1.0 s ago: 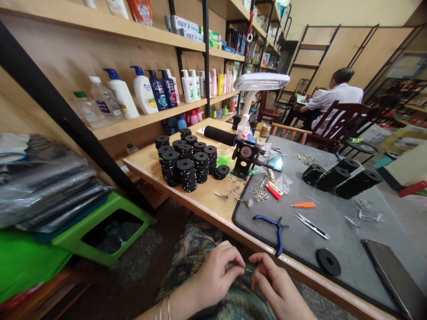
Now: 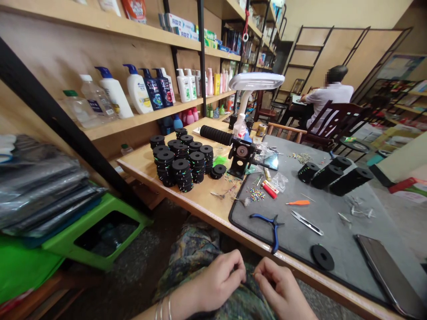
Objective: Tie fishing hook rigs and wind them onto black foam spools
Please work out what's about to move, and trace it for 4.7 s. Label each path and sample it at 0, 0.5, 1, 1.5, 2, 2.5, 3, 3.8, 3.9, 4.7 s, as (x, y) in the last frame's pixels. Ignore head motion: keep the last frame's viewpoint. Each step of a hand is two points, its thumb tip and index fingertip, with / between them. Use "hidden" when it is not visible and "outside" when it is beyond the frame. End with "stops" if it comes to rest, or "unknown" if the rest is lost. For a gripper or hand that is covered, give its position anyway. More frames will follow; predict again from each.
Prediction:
thin fishing line rig: (250, 275) (250, 275) (249, 271) (251, 273) (250, 270) (250, 272) (250, 272) (249, 271) (249, 270) (233, 262)
left hand: (242, 269)/(244, 279) (247, 273)/(248, 281) (242, 265)/(244, 277) (247, 271)/(246, 278) (246, 268)/(245, 275) (246, 269)/(245, 279) (245, 269)/(246, 275) (245, 268)/(244, 276) (245, 267)/(243, 275) (234, 263)/(231, 268)
right hand: (255, 273)/(259, 286) (253, 276)/(257, 289) (257, 273)/(256, 281) (256, 275)/(261, 283) (255, 276)/(254, 277) (256, 276)/(259, 284) (257, 275)/(261, 284) (255, 273)/(258, 284) (254, 272)/(257, 283) (326, 255)/(333, 253)

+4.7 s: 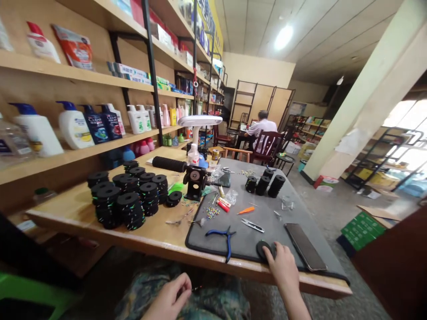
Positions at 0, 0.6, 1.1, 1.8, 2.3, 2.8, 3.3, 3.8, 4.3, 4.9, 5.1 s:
black foam spool: (264, 251) (263, 250) (221, 266) (203, 267) (196, 250) (199, 287) (201, 273) (198, 274) (200, 271) (202, 274) (204, 279)
thin fishing line rig: (191, 289) (193, 300) (221, 248) (212, 249) (204, 261) (210, 260) (211, 267) (198, 259) hidden hidden hidden
left hand: (192, 289)/(189, 297) (189, 304)/(193, 306) (218, 286)/(220, 246) (202, 282)/(210, 238) (200, 256)/(203, 231) (193, 302)/(206, 258) (206, 280)/(202, 267) (202, 272)/(196, 265) (201, 274)/(198, 264) (209, 271)/(201, 264) (203, 268)/(200, 270)
right hand: (267, 247)/(273, 244) (263, 244)/(265, 244) (226, 254)/(219, 247) (216, 248)/(216, 255) (202, 271)/(210, 285) (216, 256)/(214, 261) (206, 271)/(204, 266) (203, 279)/(200, 268) (202, 280)/(205, 258) (206, 280)/(204, 280) (208, 278)/(205, 278)

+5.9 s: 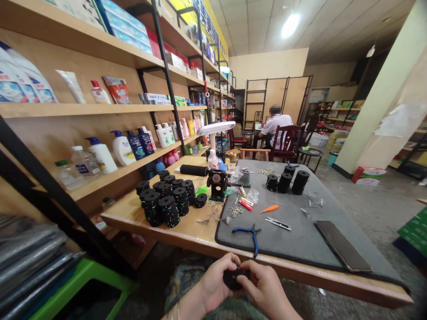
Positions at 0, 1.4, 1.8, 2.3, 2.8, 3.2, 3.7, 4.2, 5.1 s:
black foam spool: (234, 278) (237, 272) (239, 276) (240, 280) (241, 281) stops
left hand: (235, 268)/(237, 265) (234, 266)/(235, 251) (245, 280)/(241, 265) (244, 282)/(242, 267) (239, 288)/(241, 268) (242, 284)/(241, 269) (242, 275)/(241, 264) (244, 281)/(243, 274) (241, 281)/(238, 278)
right hand: (239, 276)/(237, 273) (248, 261)/(241, 268) (245, 266)/(241, 273) (246, 269)/(243, 277) (246, 268)/(244, 277) (245, 266)/(244, 276) (245, 270)/(245, 280) (245, 268)/(244, 279) (248, 266)/(247, 274)

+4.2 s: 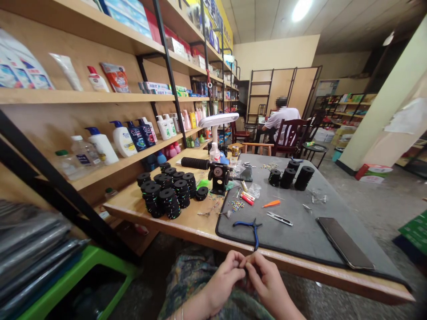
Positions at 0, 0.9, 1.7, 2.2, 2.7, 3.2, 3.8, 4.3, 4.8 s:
black foam spool: (242, 276) (242, 277) (241, 277) (240, 270) (227, 266) (225, 266) (224, 264) stops
left hand: (244, 275)/(244, 268) (242, 275)/(238, 271) (242, 273)/(240, 268) (239, 269)/(236, 269) (227, 260)/(223, 263) (222, 258)/(221, 263) (222, 257)/(220, 261) stops
right hand: (246, 262)/(245, 273) (249, 260)/(248, 268) (245, 261)/(244, 271) (256, 250)/(253, 259) (263, 226)/(264, 229) (245, 209)/(247, 209) (247, 208)/(249, 206) (243, 208)/(244, 206) (241, 204)/(242, 202)

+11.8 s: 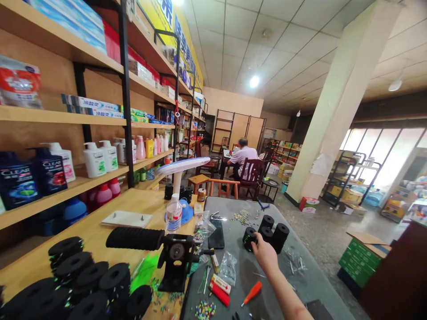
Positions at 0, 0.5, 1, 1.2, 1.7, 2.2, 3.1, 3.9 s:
right hand: (254, 242)/(254, 235) (249, 246)/(251, 239) outside outside outside outside outside unknown

